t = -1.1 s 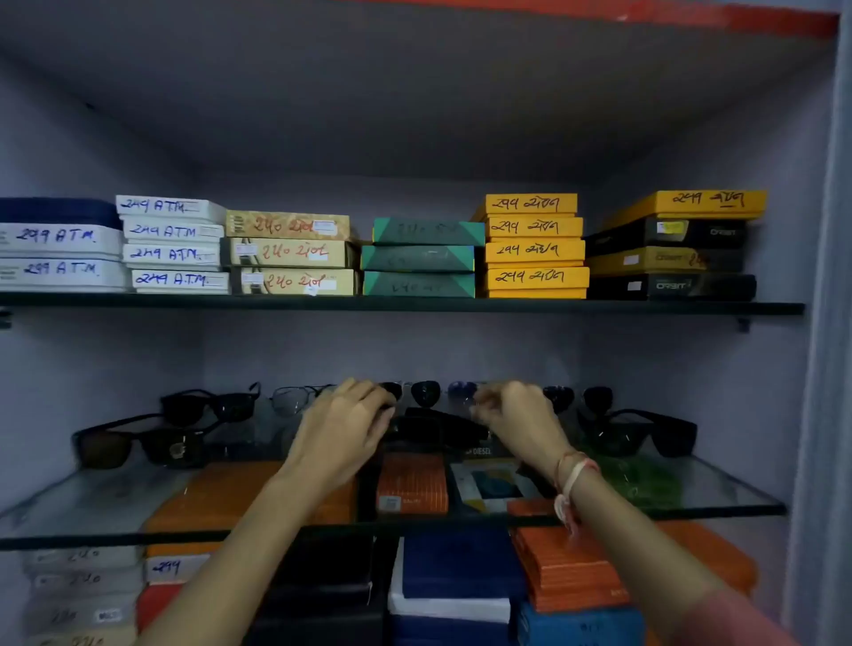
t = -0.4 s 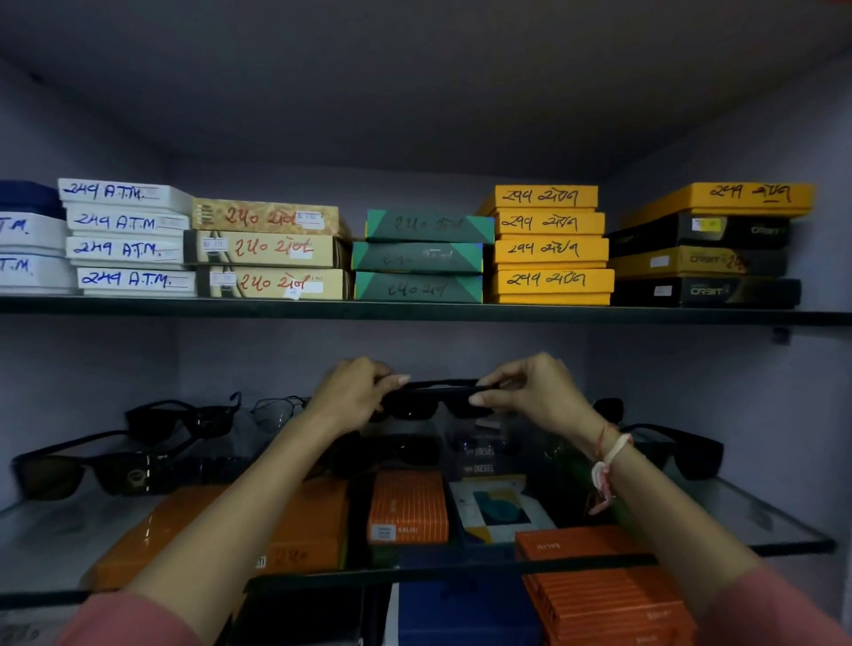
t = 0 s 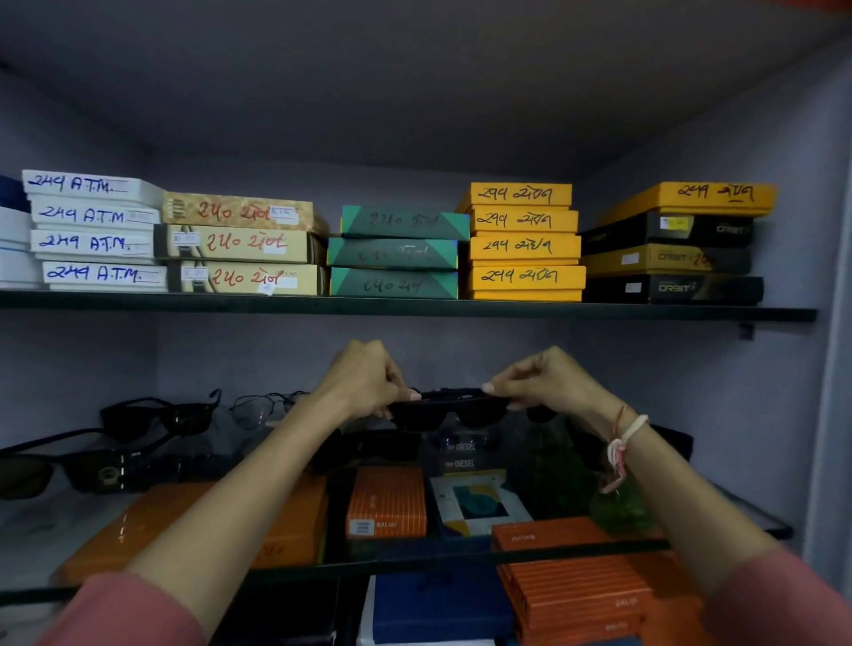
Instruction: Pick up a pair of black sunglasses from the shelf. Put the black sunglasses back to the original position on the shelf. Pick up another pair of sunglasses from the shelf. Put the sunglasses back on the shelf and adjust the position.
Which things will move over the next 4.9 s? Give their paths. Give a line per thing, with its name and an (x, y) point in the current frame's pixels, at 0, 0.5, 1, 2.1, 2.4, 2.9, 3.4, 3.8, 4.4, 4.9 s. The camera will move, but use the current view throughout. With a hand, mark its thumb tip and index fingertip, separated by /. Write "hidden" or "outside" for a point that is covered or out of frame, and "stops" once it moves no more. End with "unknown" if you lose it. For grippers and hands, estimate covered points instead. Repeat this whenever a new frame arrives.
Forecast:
black sunglasses: (449, 412) (501, 429) (513, 451) (389, 457) stops
dark olive-tinted sunglasses: (367, 446) (367, 446) (367, 446) (340, 441) (352, 434) (363, 434) (372, 459) (381, 457) stops
brown-tinted sunglasses: (226, 464) (226, 464) (226, 464) (226, 464) (226, 464) (226, 464) (226, 464) (226, 464) (265, 406) (237, 415)
left hand: (422, 395)/(406, 398) (434, 400)/(421, 407) (460, 424)/(436, 428) (303, 429)/(285, 437) (306, 429)/(296, 429) (296, 407)/(283, 419) (314, 435)/(305, 439) (312, 428)/(276, 423) (252, 416)/(240, 404) (218, 407)/(204, 408)
right hand: (485, 389)/(489, 389) (537, 400)/(556, 406) (539, 426)/(559, 421) (345, 443)/(352, 422) (351, 403)/(366, 400) (391, 404)/(404, 403) (418, 427)/(427, 425) (419, 424)/(428, 425) (299, 388)/(315, 391) (284, 378)/(297, 385)

